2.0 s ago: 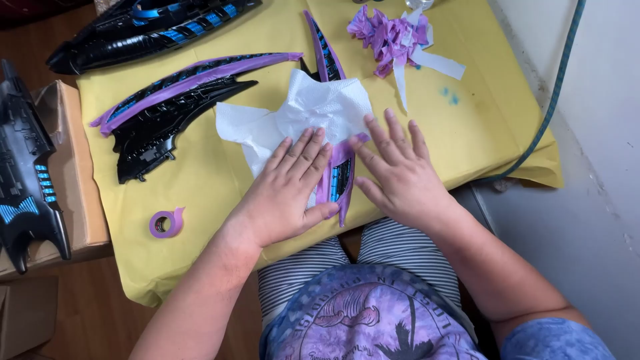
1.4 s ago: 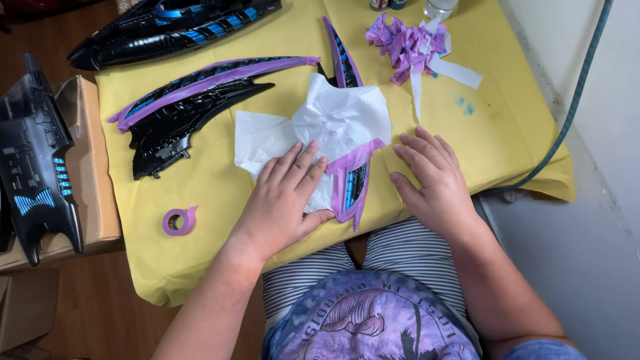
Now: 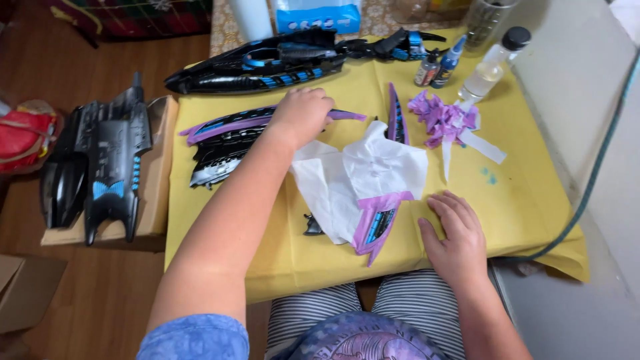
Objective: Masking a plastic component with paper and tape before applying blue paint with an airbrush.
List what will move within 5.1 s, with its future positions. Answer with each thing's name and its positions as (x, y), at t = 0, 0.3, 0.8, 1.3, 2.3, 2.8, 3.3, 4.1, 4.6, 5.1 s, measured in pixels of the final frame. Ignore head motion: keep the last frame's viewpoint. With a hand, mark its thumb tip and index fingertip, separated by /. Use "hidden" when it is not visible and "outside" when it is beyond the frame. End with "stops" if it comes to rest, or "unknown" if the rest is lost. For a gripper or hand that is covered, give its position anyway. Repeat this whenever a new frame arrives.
plastic wing masked with white paper towel and purple tape: (368, 180) (368, 180) (371, 180) (373, 185) (365, 143) (359, 156) (359, 154) (361, 149) (361, 158) (365, 155)
left hand: (329, 120)/(327, 111) (307, 100)/(312, 99) (320, 219)/(315, 209) (317, 230)/(324, 198) (325, 192)/(351, 167) (292, 191)/(306, 190) (320, 199)/(304, 192) (331, 211)/(330, 196) (331, 214)/(331, 202) (325, 201)/(340, 195)
right hand: (422, 217)/(430, 201) (425, 215)/(432, 200) (411, 219)/(423, 195) (399, 199)/(411, 168) unknown

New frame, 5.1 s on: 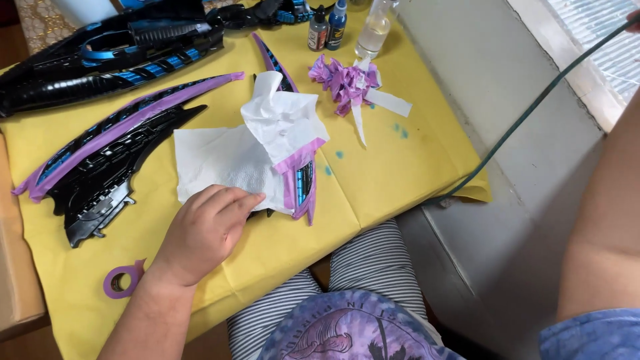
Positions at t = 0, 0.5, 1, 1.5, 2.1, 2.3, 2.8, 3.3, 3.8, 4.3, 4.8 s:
airbrush with blue paint cup: (549, 48) (440, 99) (405, 93) (404, 91) (404, 92) (402, 91) (415, 123) (391, 216) (380, 213) (374, 218) (399, 190)
left hand: (243, 208)/(258, 197) (241, 219)/(255, 218) (244, 218)/(254, 216) (243, 218)/(253, 218) (243, 218)/(253, 218) (242, 218)/(252, 218) (248, 216)/(255, 206) (257, 213)/(256, 210) (261, 211)/(255, 211) (258, 210)/(253, 212) (279, 198)/(264, 190)

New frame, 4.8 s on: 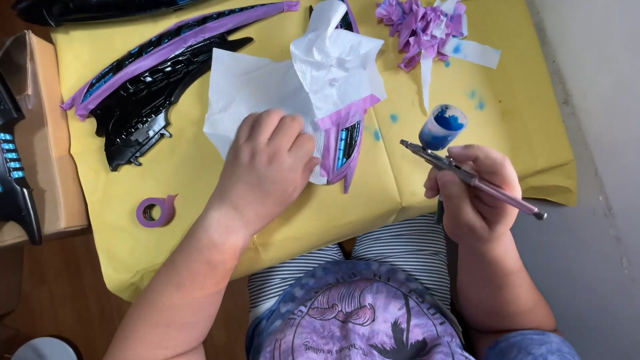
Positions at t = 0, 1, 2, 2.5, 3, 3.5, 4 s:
airbrush with blue paint cup: (460, 174) (433, 149) (397, 149) (392, 146) (389, 147) (387, 148) (400, 148)
left hand: (318, 158)/(303, 146) (359, 174)/(349, 117) (353, 186)/(341, 109) (352, 186)/(338, 108) (351, 187)/(337, 107) (351, 187)/(337, 108) (345, 188)/(339, 117)
right hand: (443, 170)/(452, 155) (419, 148)/(421, 134) (380, 148)/(381, 133) (377, 146)/(378, 133) (375, 146)/(377, 136) (373, 147)/(375, 136) (384, 147)/(385, 133)

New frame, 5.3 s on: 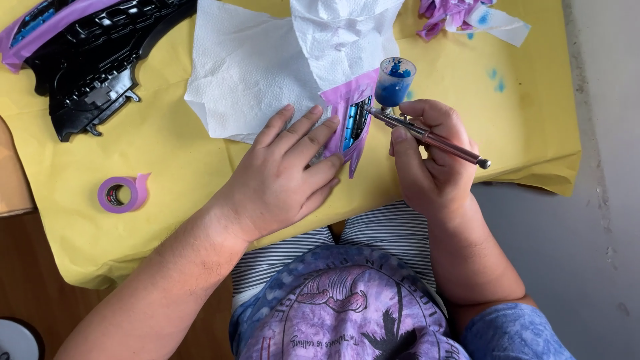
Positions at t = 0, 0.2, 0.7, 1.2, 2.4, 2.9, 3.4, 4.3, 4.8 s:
airbrush with blue paint cup: (418, 133) (409, 140) (403, 143) (405, 144) (413, 142) (422, 132) stops
right hand: (402, 129)/(406, 112) (395, 136)/(401, 117) (391, 140)/(398, 126) (393, 140)/(402, 130) (401, 140)/(409, 127) (405, 131)/(408, 117) (403, 136)/(411, 123) (406, 131)/(415, 121) (407, 132)/(416, 122)

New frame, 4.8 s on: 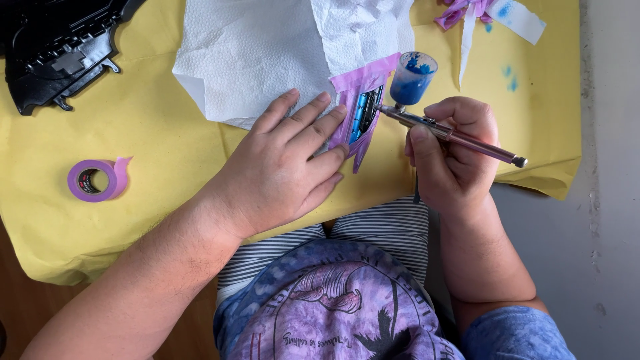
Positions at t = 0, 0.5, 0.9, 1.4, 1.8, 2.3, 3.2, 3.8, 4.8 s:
airbrush with blue paint cup: (440, 131) (442, 131) (442, 126) (441, 132) (442, 133) (439, 141) (432, 162) (440, 143) (447, 143)
left hand: (345, 168)/(340, 155) (345, 168)/(339, 155) (344, 167)/(340, 156) (345, 167)/(339, 156) (345, 167)/(336, 157) (342, 166)/(326, 158) stops
right hand: (422, 127)/(434, 117) (424, 127)/(436, 118) (426, 124)/(437, 114) (425, 129)/(435, 119) (424, 130)/(436, 120) (420, 138)/(429, 127) (412, 162)/(422, 148) (423, 141)/(433, 130) (428, 140)/(438, 129)

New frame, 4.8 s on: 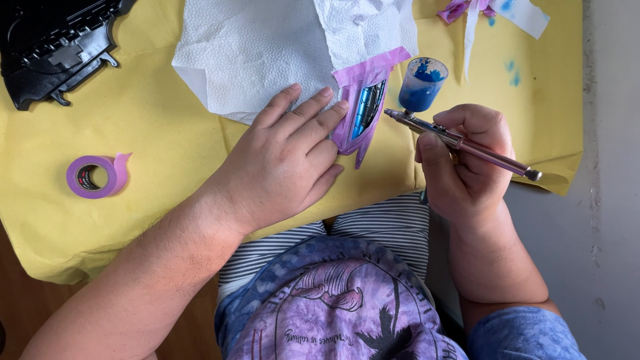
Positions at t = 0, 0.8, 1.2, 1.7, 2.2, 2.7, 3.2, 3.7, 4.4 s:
airbrush with blue paint cup: (450, 138) (452, 136) (453, 136) (462, 123) (443, 130) (443, 127) (442, 129) (438, 139) (432, 160)
right hand: (431, 135)/(441, 124) (433, 134)/(445, 123) (434, 132)/(446, 121) (446, 120)/(455, 101) (424, 125)/(430, 109) (423, 122)/(434, 112) (422, 124)/(433, 113) (420, 134)/(429, 123) (412, 155)/(422, 145)

